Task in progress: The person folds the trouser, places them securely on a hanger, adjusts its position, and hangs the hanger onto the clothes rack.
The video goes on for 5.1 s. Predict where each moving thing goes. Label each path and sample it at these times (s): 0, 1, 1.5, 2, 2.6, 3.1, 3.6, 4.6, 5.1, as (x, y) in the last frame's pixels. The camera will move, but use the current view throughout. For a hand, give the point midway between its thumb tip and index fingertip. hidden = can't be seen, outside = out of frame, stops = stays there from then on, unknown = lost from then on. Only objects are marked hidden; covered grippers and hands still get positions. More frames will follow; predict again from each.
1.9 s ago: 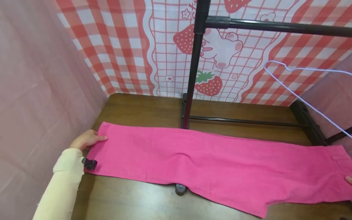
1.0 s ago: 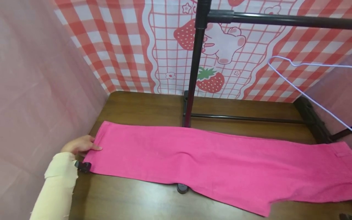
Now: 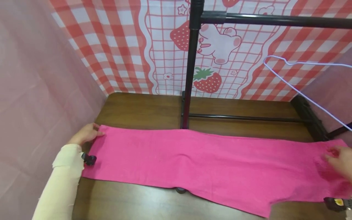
right hand: (325, 150) (274, 147) unknown

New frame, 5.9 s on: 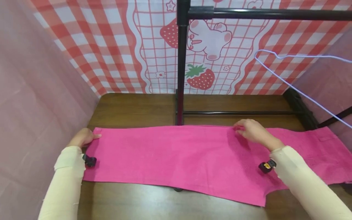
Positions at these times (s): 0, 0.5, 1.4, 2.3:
right hand: (238, 129) (219, 128) (220, 129) (252, 137)

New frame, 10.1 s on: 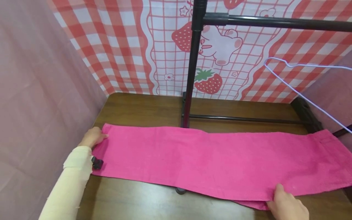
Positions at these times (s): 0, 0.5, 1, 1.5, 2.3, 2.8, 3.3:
left hand: (109, 136) (109, 136) (109, 137) (116, 125) (114, 127) stops
right hand: (276, 197) (270, 205) (266, 183) (235, 137) (246, 134) (260, 136) (270, 135)

